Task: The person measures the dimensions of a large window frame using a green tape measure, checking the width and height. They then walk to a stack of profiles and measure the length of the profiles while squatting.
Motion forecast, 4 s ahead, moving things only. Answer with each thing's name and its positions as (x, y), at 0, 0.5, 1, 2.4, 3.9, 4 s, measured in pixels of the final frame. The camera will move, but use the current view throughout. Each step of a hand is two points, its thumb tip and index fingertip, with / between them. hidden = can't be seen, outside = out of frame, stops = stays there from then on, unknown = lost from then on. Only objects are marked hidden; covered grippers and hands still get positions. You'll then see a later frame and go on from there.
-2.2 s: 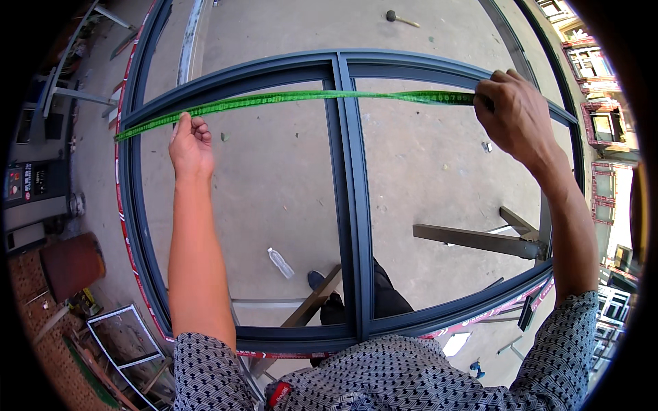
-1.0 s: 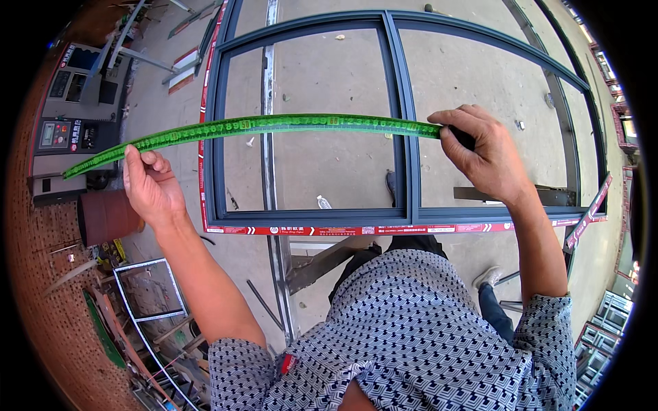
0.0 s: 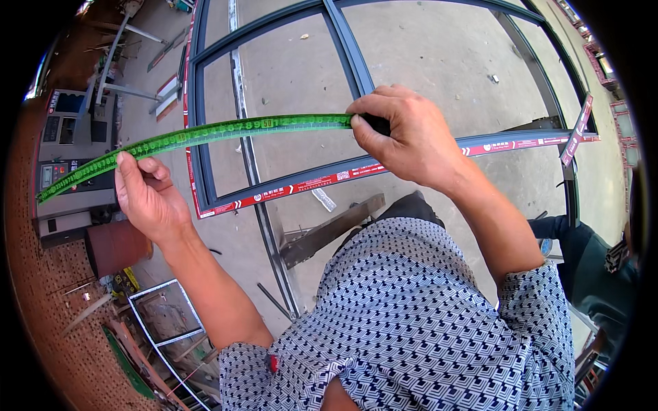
green tape measure: (206, 134) (360, 70) (444, 96) (551, 227) (584, 203) (585, 199)
short gray profile pieces with red film: (577, 132) (577, 132) (577, 132) (584, 144) (596, 136) (597, 136)
left hand: (123, 157)/(133, 157) (246, 50)/(256, 59) (431, 115)/(431, 124) (525, 123)/(511, 110) (551, 164)/(545, 154) (554, 164)/(548, 153)
right hand: (362, 124)/(359, 119) (466, 120)/(462, 118) (506, 170)/(503, 169) (525, 289)/(521, 290) (574, 252)/(572, 254) (575, 247)/(574, 250)

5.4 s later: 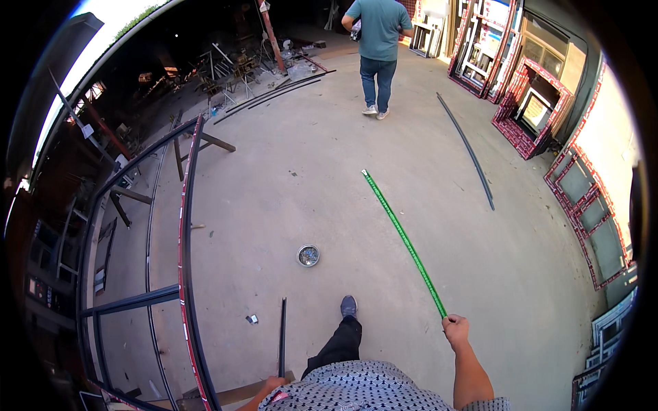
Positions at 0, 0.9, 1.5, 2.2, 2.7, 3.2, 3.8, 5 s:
green tape measure: (408, 245) (388, 173) (328, 118) (298, 105) (259, 89) (250, 89) (223, 90) (219, 102)
short gray profile pieces with red film: (283, 339) (297, 195) (287, 226) (250, 134) (253, 158) (217, 116) (201, 109) (190, 121)
left hand: (289, 380)/(282, 382) (304, 221)/(300, 227) (307, 231)/(305, 239) (259, 134)/(258, 138) (267, 152)/(267, 156) (221, 113)/(220, 117) (207, 102)/(206, 103) (195, 112)/(196, 114)
right hand: (447, 321)/(445, 328) (425, 213)/(425, 217) (371, 131)/(371, 132) (328, 106)/(329, 108) (288, 83)/(289, 85) (270, 83)/(271, 84) (242, 81)/(244, 83) (219, 82)/(219, 83)

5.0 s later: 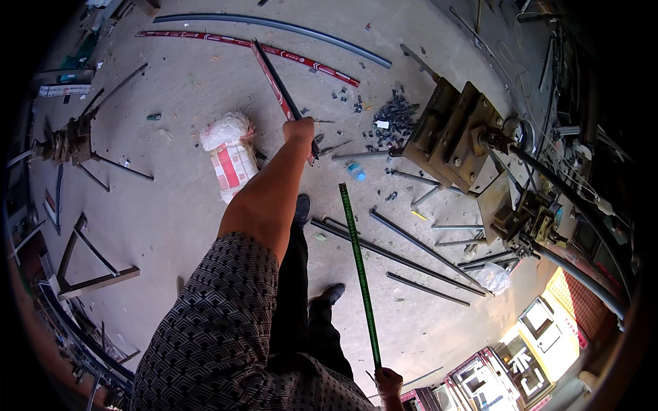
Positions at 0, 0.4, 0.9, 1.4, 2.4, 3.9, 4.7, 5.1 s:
green tape measure: (362, 277) (348, 280) (345, 272) (364, 283) (383, 365) (471, 367) (501, 339) (528, 326)
short gray profile pieces with red film: (284, 98) (297, 72) (336, 60) (336, 60) (336, 60) hidden hidden hidden
left hand: (314, 121)/(310, 126) (325, 88)/(318, 92) (347, 83)/(344, 92) (270, 243)/(270, 247) outside outside (541, 393)/(544, 390) (559, 367)/(561, 364)
right hand: (376, 371)/(373, 373) (354, 371)/(357, 376) (353, 368)/(351, 372) (367, 368)/(363, 373) (336, 397)/(332, 393) (442, 390)/(440, 389) (479, 366)/(477, 365) (511, 351)/(509, 350)

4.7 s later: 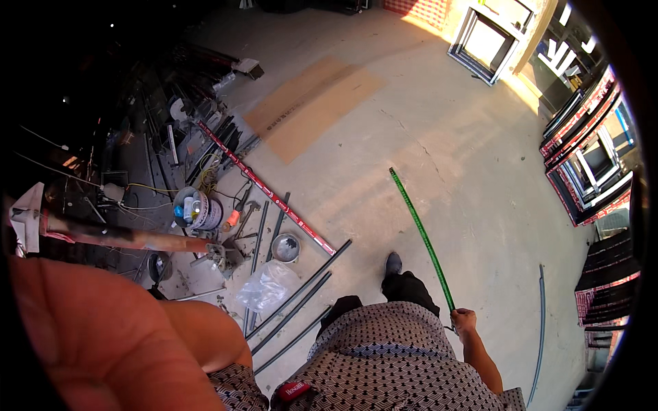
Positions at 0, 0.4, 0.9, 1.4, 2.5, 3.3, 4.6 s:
green tape measure: (426, 239) (417, 145) (389, 113) (342, 74) (282, 49) (225, 47) (214, 65)
left hand: outside (269, 31)/(257, 37) (333, 117)/(330, 124) (288, 114)/(291, 120) (248, 82)/(251, 84) (229, 74)/(231, 79) (236, 35)/(239, 36)
right hand: (458, 316)/(456, 318) (476, 195)/(475, 200) (441, 144)/(442, 151) (388, 78)/(392, 82) (318, 42)/(319, 41) (249, 36)/(251, 35) (225, 64)/(226, 64)

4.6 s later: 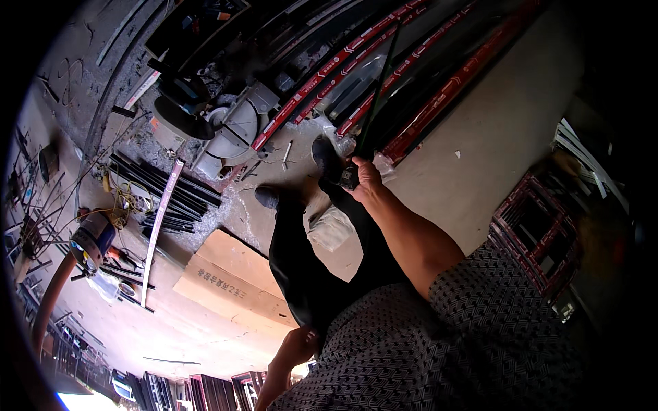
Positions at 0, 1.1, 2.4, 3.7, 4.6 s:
green tape measure: (376, 98) (334, 91) (336, 82) (339, 78) (339, 76)
left hand: (318, 334)/(316, 332) (247, 195)/(246, 194) (251, 199)/(246, 199) (248, 193)/(244, 193) (245, 194)/(241, 194)
right hand: (350, 155)/(349, 157) (302, 120)/(302, 124) (296, 115)/(292, 119) stops

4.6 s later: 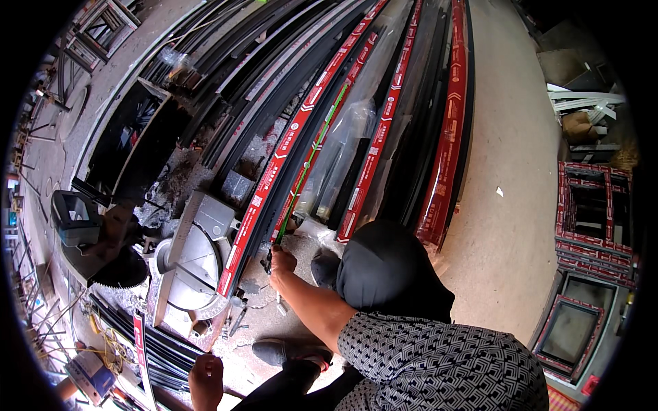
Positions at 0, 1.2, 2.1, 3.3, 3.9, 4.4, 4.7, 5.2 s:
green tape measure: (308, 166) (308, 167) (261, 120) (119, 354) (154, 351) (146, 352) (150, 356) (142, 365)
long gray profile with red film: (306, 108) (306, 108) (306, 108) (304, 102) (312, 99) (303, 105) (288, 105) (297, 98)
left hand: (216, 362)/(212, 361) (216, 360)/(212, 358) (217, 363)/(212, 358) (236, 315)/(223, 307) (236, 277)/(223, 262) (236, 275)/(223, 267) (221, 275)/(193, 253) (229, 290)/(209, 274)
right hand: (271, 243)/(271, 246) (278, 240)/(276, 244) (271, 209)/(270, 216) (229, 276)/(225, 258) (245, 278)/(245, 270) (242, 277)/(248, 270) (239, 281)/(251, 274) (230, 285)/(242, 274)

